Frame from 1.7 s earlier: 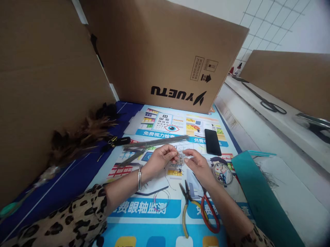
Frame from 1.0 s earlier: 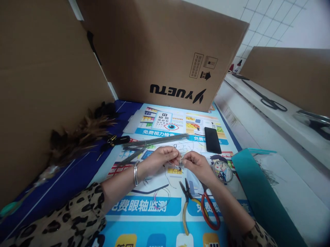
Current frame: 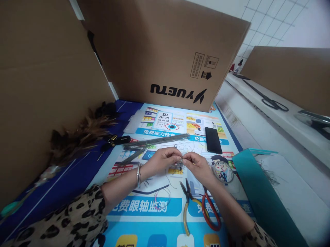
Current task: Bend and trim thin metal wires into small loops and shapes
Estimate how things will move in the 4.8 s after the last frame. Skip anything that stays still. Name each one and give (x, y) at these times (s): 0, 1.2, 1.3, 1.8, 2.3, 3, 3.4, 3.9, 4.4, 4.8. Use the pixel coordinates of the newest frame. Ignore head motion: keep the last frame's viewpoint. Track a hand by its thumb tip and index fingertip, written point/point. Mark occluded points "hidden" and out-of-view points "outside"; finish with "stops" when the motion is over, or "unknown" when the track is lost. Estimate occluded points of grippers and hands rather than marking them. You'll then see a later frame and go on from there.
left hand: (180, 158)/(182, 158) (177, 156)/(179, 157) (178, 157)/(179, 157) (177, 158)/(182, 150) (177, 159)/(179, 151) (177, 159)/(179, 153) (179, 157)/(184, 154) (180, 158)/(182, 161) (179, 157)/(179, 160) (178, 155)/(179, 159)
right hand: (185, 160)/(183, 160) (187, 159)/(186, 159) (188, 158)/(187, 158) (190, 156)/(189, 158) (189, 159)/(186, 159) (189, 158)/(189, 159) (190, 156)/(189, 157) (189, 157)/(187, 159) (190, 157)/(188, 160) (187, 158)/(186, 160)

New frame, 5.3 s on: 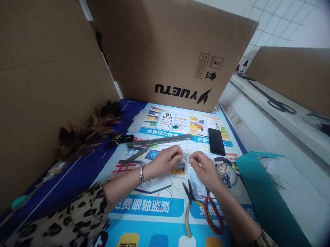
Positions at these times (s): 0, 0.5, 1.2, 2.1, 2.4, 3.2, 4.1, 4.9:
left hand: (181, 156)/(182, 158) (183, 161)/(182, 161) (182, 161)/(186, 151) (179, 158)/(180, 157) (177, 157)/(177, 159) (181, 158)/(182, 159) (179, 158)/(182, 161) (179, 161)/(183, 163)
right hand: (193, 159)/(191, 162) (193, 161)/(190, 161) (191, 161)/(190, 166) (186, 167)/(185, 169) (187, 169)/(185, 172) (188, 164)/(187, 167) (184, 167)/(187, 154) (197, 154)/(191, 157)

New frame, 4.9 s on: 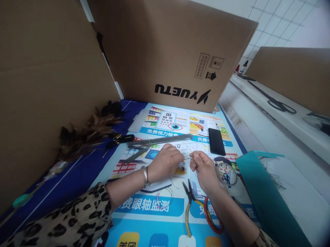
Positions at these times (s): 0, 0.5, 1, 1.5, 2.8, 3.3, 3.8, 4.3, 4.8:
red-handled scissors: (211, 212) (211, 212) (211, 212) (211, 212) (211, 212) (211, 212) (211, 212) (205, 204) (208, 204)
left hand: (179, 160)/(183, 162) (178, 158)/(180, 161) (180, 161)/(180, 166) (177, 157)/(178, 160) (178, 152)/(181, 156) (184, 161)/(182, 169) (179, 155)/(179, 160) (178, 156)/(178, 161) (179, 157)/(180, 163)
right hand: (197, 154)/(191, 156) (189, 161)/(186, 165) (191, 163)/(187, 163) (191, 160)/(188, 163) (198, 155)/(196, 159) (190, 160)/(187, 163) (189, 196)/(196, 190) (198, 197)/(198, 192) (212, 204)/(209, 185)

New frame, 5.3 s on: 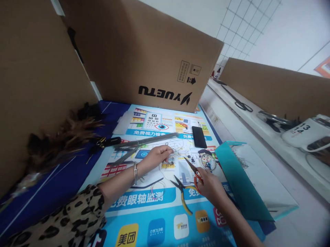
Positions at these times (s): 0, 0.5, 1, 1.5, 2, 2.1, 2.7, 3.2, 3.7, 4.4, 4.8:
red-handled scissors: (198, 174) (197, 183) (195, 181) (197, 183) (198, 185) (197, 184) (194, 178) (192, 178) (191, 175) (197, 167) (187, 155)
thin bent wire piece: (175, 152) (180, 155) (177, 158) (178, 163) (183, 170) (183, 170) (181, 167) (180, 167) (180, 167) (177, 154) (174, 151)
left hand: (172, 152)/(173, 154) (178, 155)/(180, 157) (178, 161)/(179, 160) (177, 163)/(176, 165) (181, 169)/(181, 175) (181, 169)/(180, 175) (179, 167)/(180, 171) (180, 166)/(180, 172) (180, 167)/(179, 172) (175, 154)/(176, 157) (170, 148)/(171, 148)
right hand: (202, 181)/(197, 170) (189, 182)/(187, 180) (187, 181)/(187, 181) (189, 181)/(187, 183) (188, 182)/(189, 185) (188, 182)/(189, 184) (186, 180)/(186, 181) (185, 179)/(186, 181) (184, 178)/(186, 180) (189, 170)/(192, 172) (180, 160)/(182, 153)

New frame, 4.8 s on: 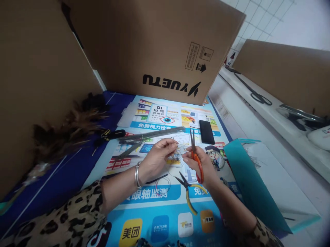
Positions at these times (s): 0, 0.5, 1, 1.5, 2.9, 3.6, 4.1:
red-handled scissors: (195, 156) (192, 157) (197, 155) (203, 155) (199, 157) (201, 154) (199, 155)
thin bent wire piece: (179, 149) (181, 153) (184, 156) (185, 153) (185, 158) stops
left hand: (176, 145)/(176, 145) (177, 147)/(177, 148) (178, 148)/(177, 152) (179, 149)/(180, 153) (180, 161)/(181, 161) (182, 159)/(182, 162) (183, 160)/(184, 164)
right hand: (187, 159)/(189, 151) (183, 158)/(187, 151) (186, 156)/(192, 151) (193, 155)/(197, 150) (189, 160)/(193, 153) (194, 153)/(196, 149) (190, 156)/(193, 150)

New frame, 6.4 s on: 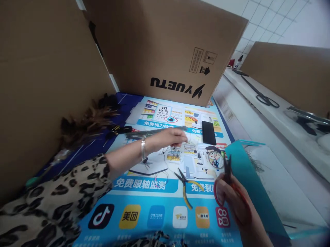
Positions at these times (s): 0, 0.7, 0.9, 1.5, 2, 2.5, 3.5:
red-handled scissors: (229, 184) (195, 165) (199, 163) (195, 167) (197, 168) (202, 169) (195, 169)
left hand: (186, 140)/(186, 144) (159, 137)/(162, 139) (159, 140)/(161, 141) (158, 146)/(157, 149) (174, 150)/(171, 153) (178, 149)/(176, 151) (179, 158)/(180, 160)
right hand: (221, 181)/(221, 185) (193, 163)/(195, 160) (198, 162)/(200, 159) (193, 166)/(194, 161) (196, 166)/(196, 160) (200, 168)/(200, 161) (201, 175)/(194, 164)

